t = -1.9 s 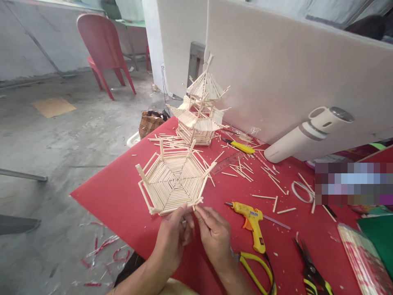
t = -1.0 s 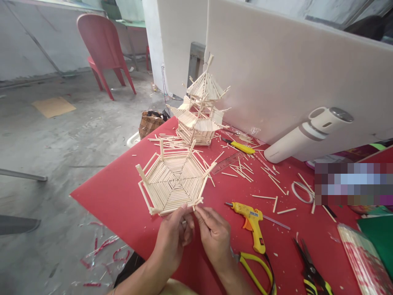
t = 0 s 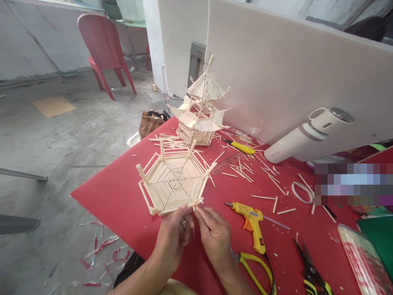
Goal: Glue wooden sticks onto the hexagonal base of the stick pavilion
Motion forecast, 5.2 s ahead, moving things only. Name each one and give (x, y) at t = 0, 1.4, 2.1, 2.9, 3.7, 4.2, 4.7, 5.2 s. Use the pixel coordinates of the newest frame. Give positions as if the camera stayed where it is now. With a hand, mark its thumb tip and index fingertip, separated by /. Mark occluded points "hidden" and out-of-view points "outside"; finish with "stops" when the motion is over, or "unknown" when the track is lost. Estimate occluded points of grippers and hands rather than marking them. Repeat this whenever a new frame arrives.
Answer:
yellow hot glue gun: (251, 220) (251, 220) (251, 220) (249, 209) (233, 243) (223, 233) stops
left hand: (187, 205)/(193, 218) (189, 229)/(186, 236) (198, 227)/(184, 247) (191, 233)/(189, 239) (184, 244)/(178, 239) (182, 247)/(177, 242) stops
right hand: (200, 214)/(192, 207) (239, 250)/(232, 235) (228, 265)/(225, 249) (252, 226)/(253, 221) (217, 265)/(231, 252) (221, 250)/(226, 241) (224, 251)/(227, 242) (223, 253)/(226, 244)

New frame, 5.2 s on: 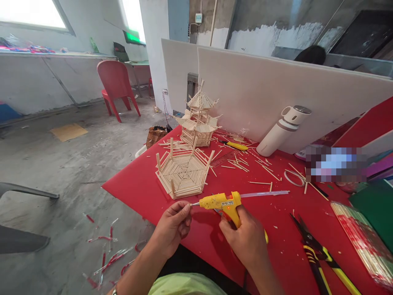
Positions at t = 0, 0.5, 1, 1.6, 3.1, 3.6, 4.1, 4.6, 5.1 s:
yellow hot glue gun: (225, 203) (262, 200) (259, 206) stops
short wooden stick: (192, 205) (185, 203) (185, 204) (182, 204) (177, 200) stops
left hand: (192, 205)/(188, 211) (187, 206)/(183, 208) (185, 205)/(182, 210) (181, 204)/(182, 209) (177, 211)/(180, 203) (167, 199)/(164, 189) (178, 199)/(180, 191) stops
right hand: (226, 216)/(228, 212) (254, 205)/(261, 217) (194, 211)/(191, 210) (187, 209)/(182, 205) (182, 206)/(177, 200) (182, 201)/(178, 196) stops

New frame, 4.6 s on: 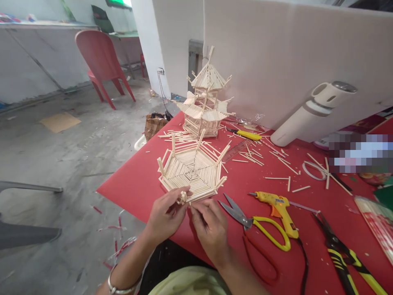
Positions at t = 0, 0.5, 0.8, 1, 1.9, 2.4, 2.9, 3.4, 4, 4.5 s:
left hand: (187, 206)/(189, 190) (184, 206)/(189, 193) (184, 205)/(189, 196) (185, 205)/(189, 196) (185, 205)/(189, 196) (184, 206)/(189, 197) stops

